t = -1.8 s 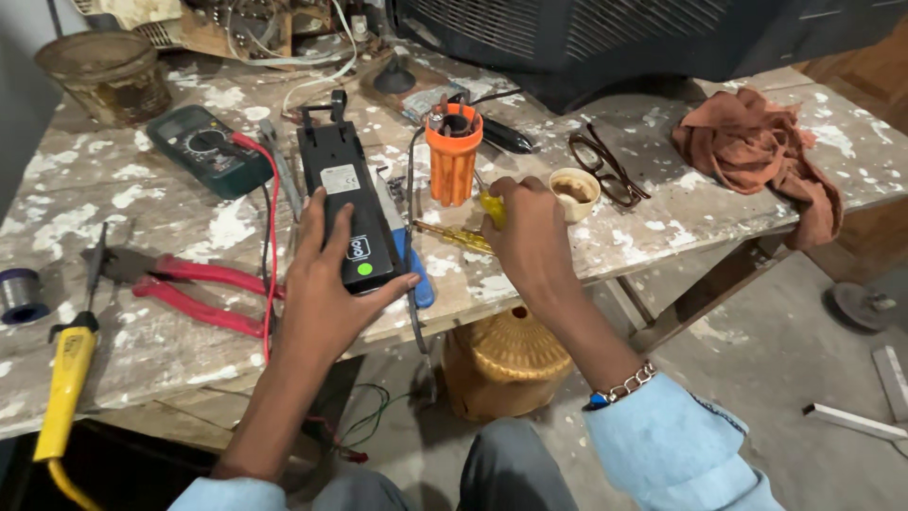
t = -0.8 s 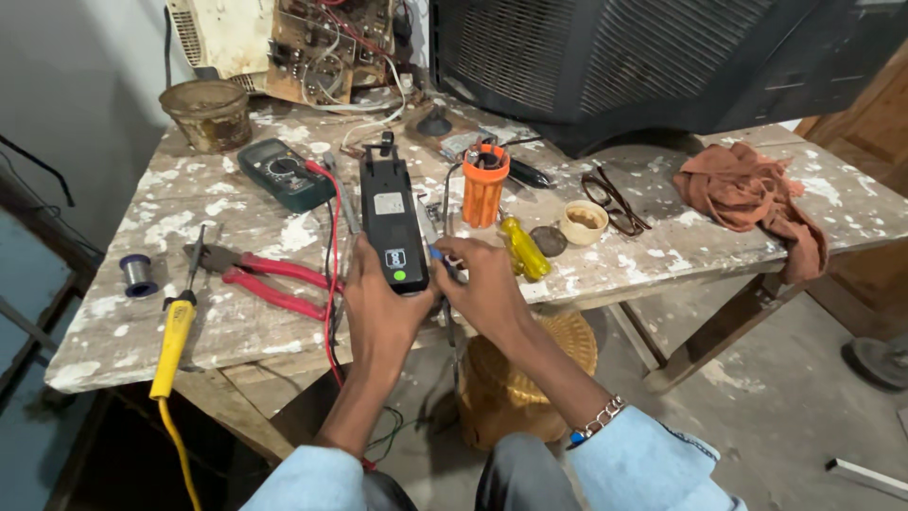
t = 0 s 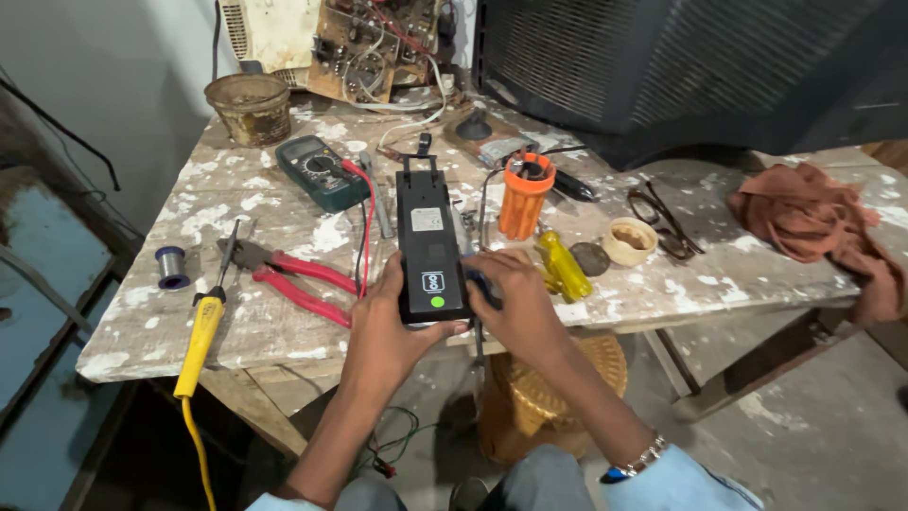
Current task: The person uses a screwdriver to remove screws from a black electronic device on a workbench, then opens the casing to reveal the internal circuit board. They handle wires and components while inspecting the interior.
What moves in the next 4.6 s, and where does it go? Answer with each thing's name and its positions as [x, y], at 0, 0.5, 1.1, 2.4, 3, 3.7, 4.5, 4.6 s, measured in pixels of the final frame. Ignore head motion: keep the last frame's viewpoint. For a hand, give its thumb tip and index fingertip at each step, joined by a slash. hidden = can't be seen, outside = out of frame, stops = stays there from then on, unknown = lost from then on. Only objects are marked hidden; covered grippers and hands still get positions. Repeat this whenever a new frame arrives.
black device back cover: [428, 244] [429, 245] [431, 244] [430, 230] [428, 230] [415, 222] [399, 210] [397, 209]
white housing with green circuit board: hidden hidden hidden hidden hidden [450, 255] [428, 247] [428, 247]
left hand: [461, 327]/[401, 248] [445, 332]/[390, 246] [437, 318]/[399, 249] [465, 288]/[413, 245] [457, 291]/[405, 249] [437, 274]/[397, 242] [393, 259]/[357, 245] [389, 257]/[356, 244]
right hand: [472, 289]/[467, 262] [459, 340]/[469, 266] [457, 337]/[467, 267] [463, 327]/[464, 264] [462, 328]/[463, 262] [449, 328]/[464, 260] [442, 332]/[460, 264] [442, 331]/[460, 264]

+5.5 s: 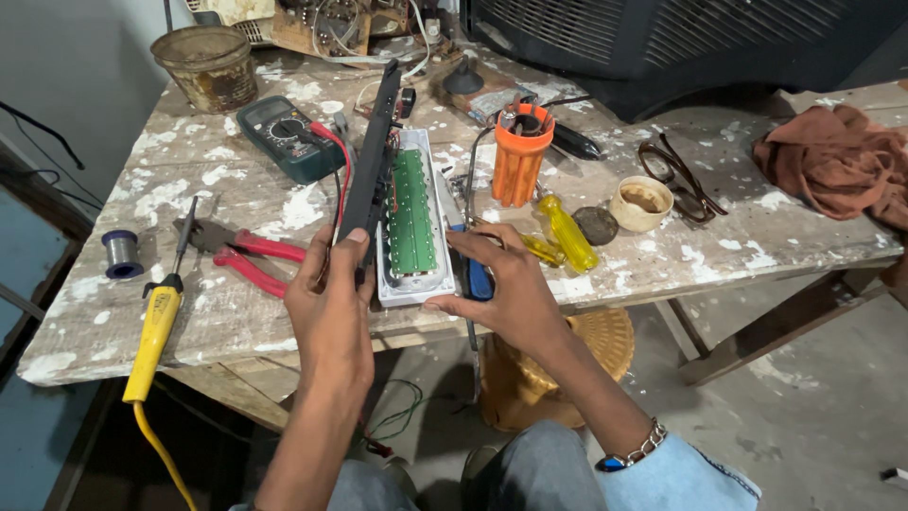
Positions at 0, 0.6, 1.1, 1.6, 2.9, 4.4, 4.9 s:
black device back cover: [367, 177] [361, 179] [371, 179] [372, 190] [366, 212] [376, 216] [376, 216]
white housing with green circuit board: [413, 217] [411, 217] [422, 213] [434, 212] [434, 212] [445, 223] [445, 223]
left hand: [353, 238]/[350, 219] [350, 253]/[338, 232] [361, 248]/[361, 227] [357, 245]/[377, 228] [334, 253]/[330, 233] [392, 254]/[347, 208] [378, 180]/[379, 154]
right hand: [433, 308]/[451, 235] [430, 308]/[446, 238] [441, 301]/[450, 268] [446, 299]/[462, 269] [444, 296]/[463, 268] [408, 164]/[411, 156] [405, 184]/[400, 176]

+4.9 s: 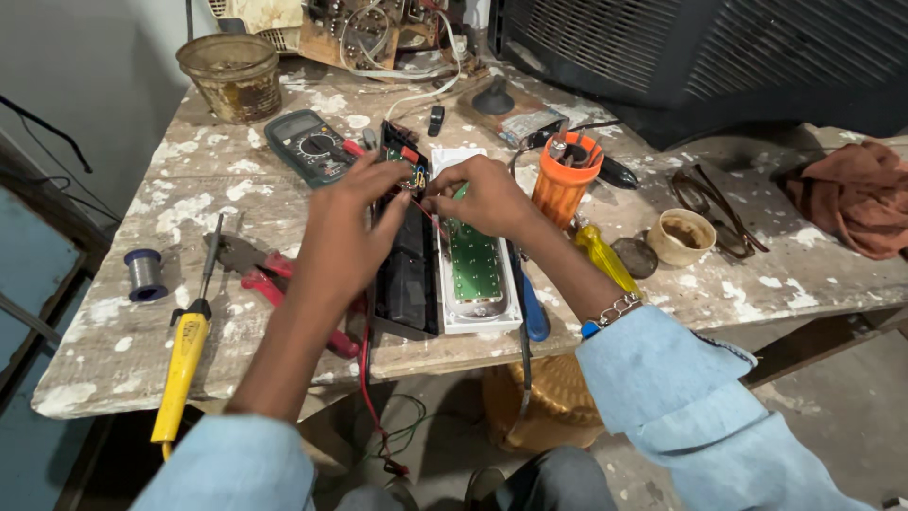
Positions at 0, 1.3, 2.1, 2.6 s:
right hand: [427, 202]/[421, 193] [445, 176]/[438, 165] [450, 181]/[438, 174] [438, 186]/[433, 179]

